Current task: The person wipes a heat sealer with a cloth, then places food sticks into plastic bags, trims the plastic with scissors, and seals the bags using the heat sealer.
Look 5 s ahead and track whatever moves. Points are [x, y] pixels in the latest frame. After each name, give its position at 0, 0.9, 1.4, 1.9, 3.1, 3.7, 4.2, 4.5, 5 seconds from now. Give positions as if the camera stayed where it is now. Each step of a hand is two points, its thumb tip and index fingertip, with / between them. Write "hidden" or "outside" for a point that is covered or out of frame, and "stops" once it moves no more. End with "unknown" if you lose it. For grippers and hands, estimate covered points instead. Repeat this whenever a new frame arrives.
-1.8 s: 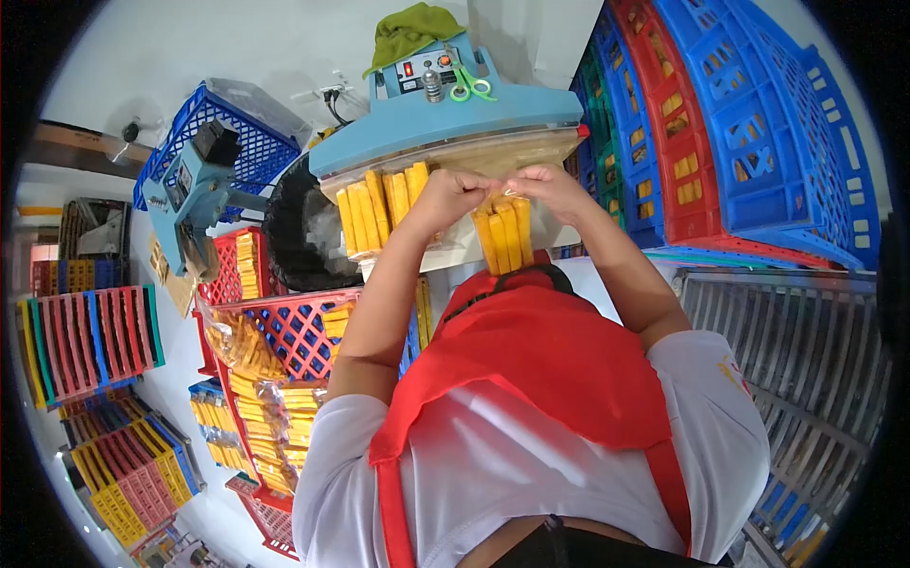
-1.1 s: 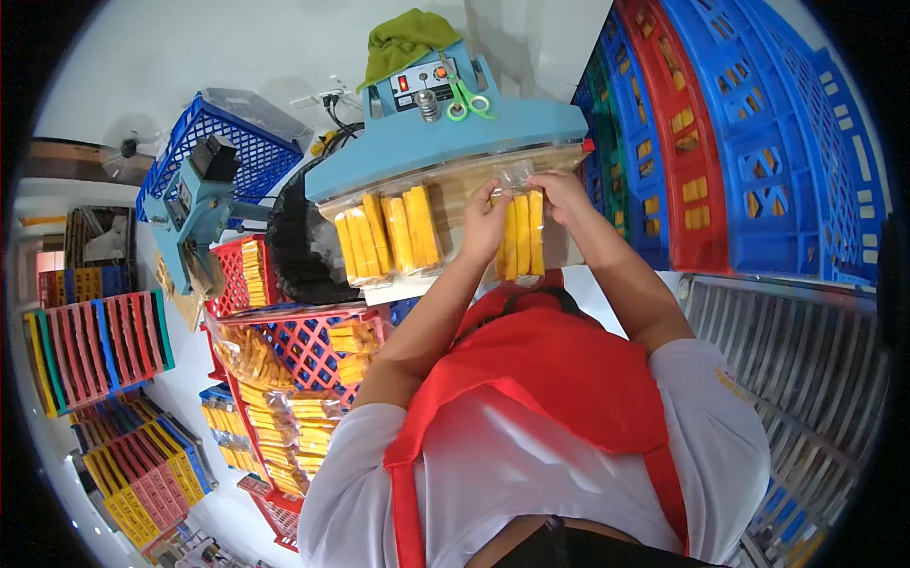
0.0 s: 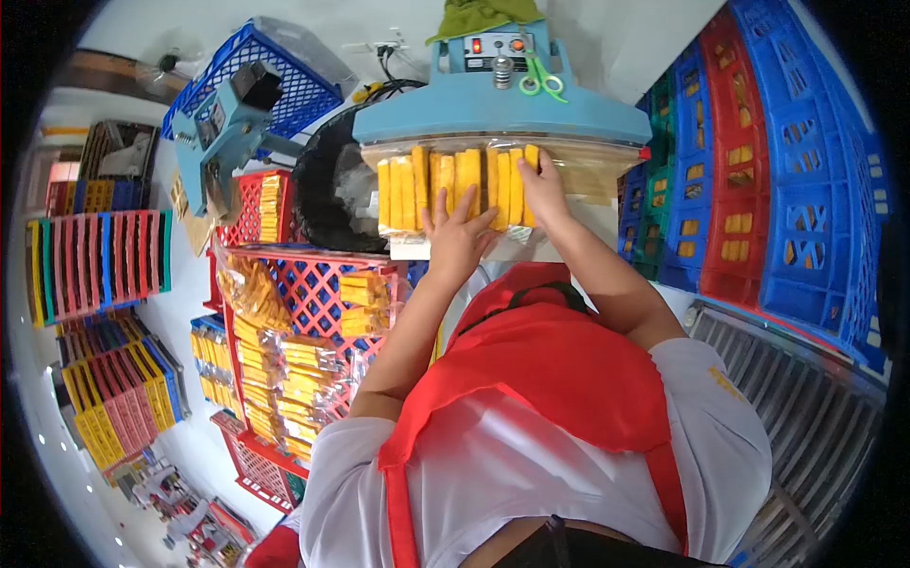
clear bag of yellow food sticks: [363, 290] [349, 292] [279, 291] [274, 234] [310, 183] [313, 203] [581, 157] [627, 181] [619, 221]
left hand: [492, 238]/[493, 211] [384, 301]/[376, 285] [227, 307]/[235, 304] [258, 268]/[248, 220] [255, 203]/[266, 167] [271, 200]/[295, 166] [565, 160]/[539, 97] [613, 197]/[616, 163] [603, 207]/[608, 202]
right hand: [520, 160]/[523, 152] [562, 160]/[569, 153] [432, 203]/[426, 190] [350, 235]/[326, 192] [296, 147]/[292, 117] [271, 178]/[278, 184] [601, 148]/[624, 101] [639, 197]/[655, 173] [642, 224]/[641, 215]

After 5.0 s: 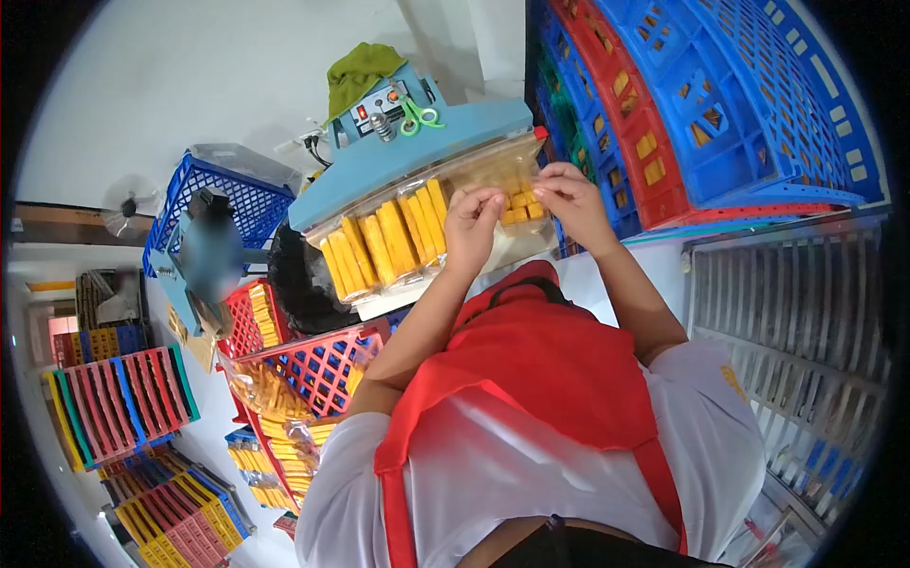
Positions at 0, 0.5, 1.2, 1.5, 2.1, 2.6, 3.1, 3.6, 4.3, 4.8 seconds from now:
clear bag of yellow food sticks: [520, 203] [528, 227] [533, 225] [527, 233] [535, 232] [535, 225] [539, 218] [530, 201] [490, 193] [473, 203]
left hand: [497, 198]/[501, 192] [510, 214]/[512, 211] [523, 249]/[525, 245] [501, 191]/[506, 192] [514, 200]/[524, 193] [518, 196]/[531, 186] [527, 186]/[531, 170] [512, 176]/[502, 164] [470, 210]/[459, 188] [333, 368]/[325, 365]
right hand: [538, 195]/[535, 188] [553, 203]/[548, 201] [559, 236]/[557, 231] [537, 188]/[537, 190] [544, 196]/[540, 187] [542, 181]/[536, 179] [545, 181]/[539, 181] [525, 151]/[524, 157] [490, 172]/[493, 161] [473, 179]/[476, 168]

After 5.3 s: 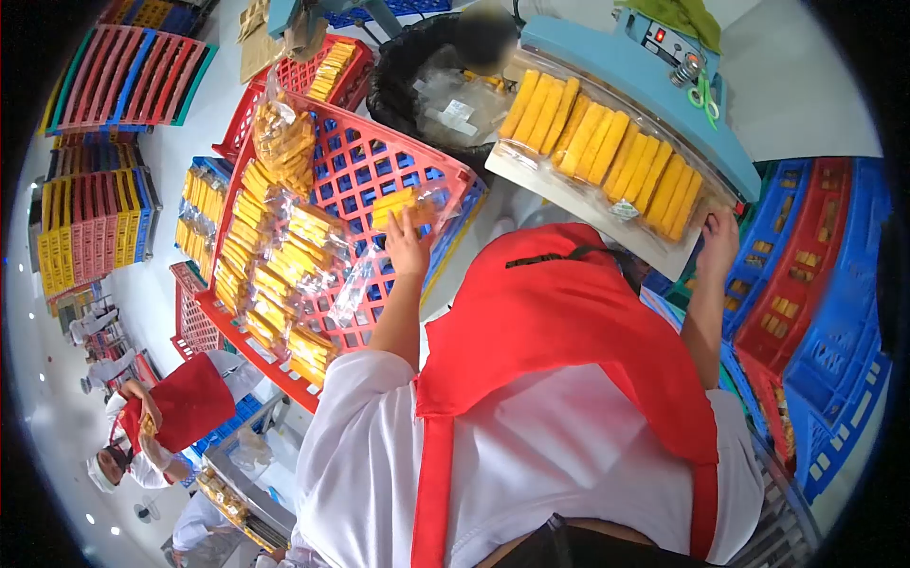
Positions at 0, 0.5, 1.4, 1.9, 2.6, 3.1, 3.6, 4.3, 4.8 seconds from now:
clear bag of yellow food sticks: [400, 209] [379, 151] [491, 138] [724, 170] [758, 289] [760, 313] [747, 308] [720, 280] [724, 256]
left hand: [422, 232]/[402, 207] [331, 139]/[342, 130] [454, 100]/[495, 87] [674, 90]/[665, 46] [747, 264]/[750, 255] [735, 277]/[741, 278] [739, 256]/[745, 264] [735, 235]/[732, 232] [736, 213]/[735, 214]
right hand: [726, 209]/[719, 206] [571, 126]/[552, 120] [464, 75]/[455, 85] [728, 120]/[701, 82] [757, 287]/[758, 276] [750, 304]/[750, 301] [750, 281]/[753, 277] [744, 249]/[737, 246] [744, 221]/[741, 217]

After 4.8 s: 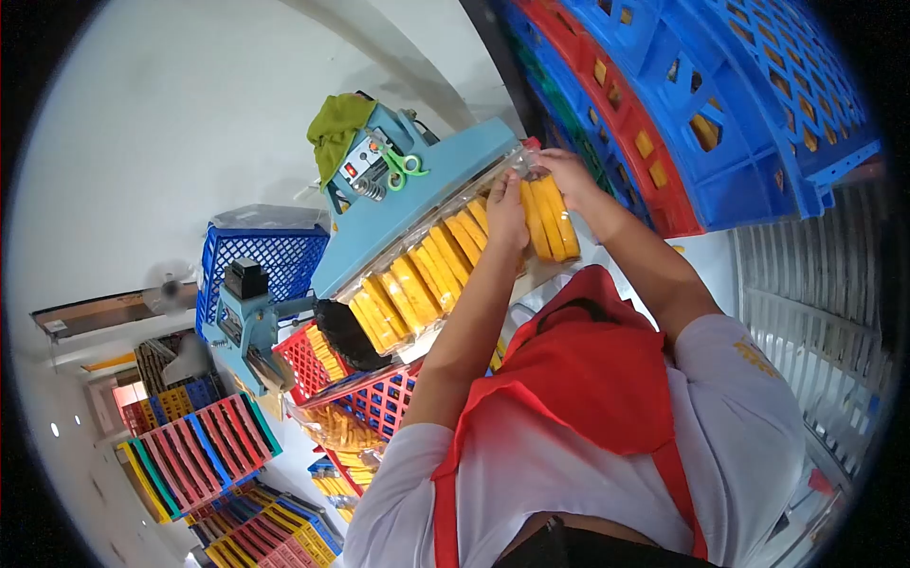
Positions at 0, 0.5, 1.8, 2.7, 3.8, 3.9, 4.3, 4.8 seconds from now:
clear bag of yellow food sticks: [547, 217] [548, 210] [521, 211] hidden hidden hidden hidden hidden
clear bag of yellow food sticks: [401, 456] [401, 456] [401, 456] [401, 456] [377, 470] [367, 485] [361, 500] [339, 500]
left hand: [516, 173]/[524, 167] [521, 169]/[526, 162] [387, 394]/[380, 386] [396, 375]/[395, 370] [373, 486]/[378, 483] [354, 504]/[362, 502] [315, 535]/[316, 531] [338, 502]/[332, 508]
right hand: [536, 154]/[533, 155] [545, 147]/[539, 144] [510, 195]/[508, 182] [355, 243]/[356, 229] [341, 406]/[334, 400] [353, 421]/[345, 415] [346, 480]/[361, 482] [352, 493]/[324, 490]

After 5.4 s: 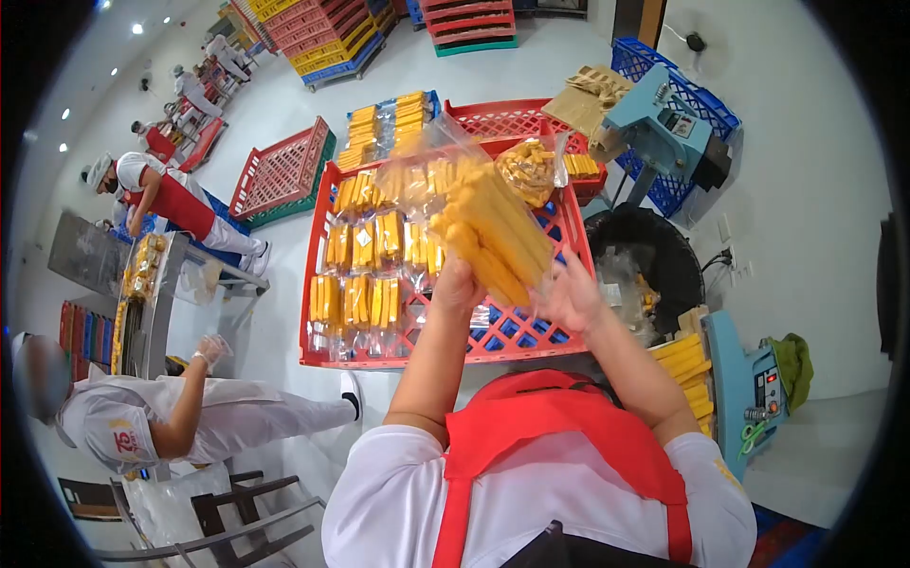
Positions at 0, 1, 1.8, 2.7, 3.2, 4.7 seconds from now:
clear bag of yellow food sticks: [493, 231] [542, 246] [562, 248] [557, 246] [581, 246] [639, 235]
left hand: [464, 257]/[485, 205] [554, 279]/[489, 188] [545, 263]/[498, 198] [562, 282]/[527, 197] [579, 290]/[549, 206] [623, 194]/[643, 201]
right hand: [566, 240]/[525, 241] [587, 254]/[549, 252] [558, 299]/[560, 251] [550, 289]/[567, 221] [552, 285]/[560, 236] [756, 433]/[770, 423]

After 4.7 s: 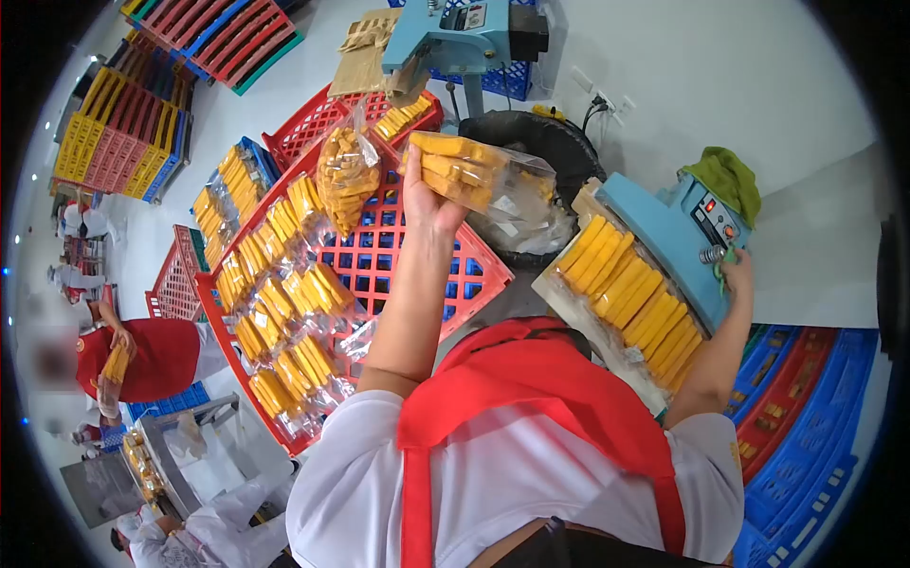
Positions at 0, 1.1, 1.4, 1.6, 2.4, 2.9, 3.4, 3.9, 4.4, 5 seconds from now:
clear bag of yellow food sticks: [458, 170] [449, 171] [434, 166] [439, 163] [440, 170] [402, 172] [391, 99] [515, 70] [487, 70] [493, 178]
green-handled scissors: [727, 261] [556, 255] [570, 247] [562, 243] [566, 248] [649, 236] [662, 290] hidden hidden [673, 327]
left hand: [410, 146]/[438, 135] [406, 147]/[433, 133] [401, 146]/[424, 134] [405, 144]/[426, 133] [404, 148]/[424, 137] [358, 152]/[380, 135] [369, 84]/[326, 79] [548, 91]/[433, 24] [510, 121]/[441, 32] [448, 270]/[422, 150]
right hand: [726, 264]/[735, 246] [577, 279]/[554, 229] [578, 271]/[567, 220] [566, 268]/[561, 216] [562, 268]/[559, 221] [639, 260]/[654, 219] [664, 324]/[670, 283] [527, 133]/[542, 52] [534, 89]/[495, 63] [523, 176]/[529, 77]

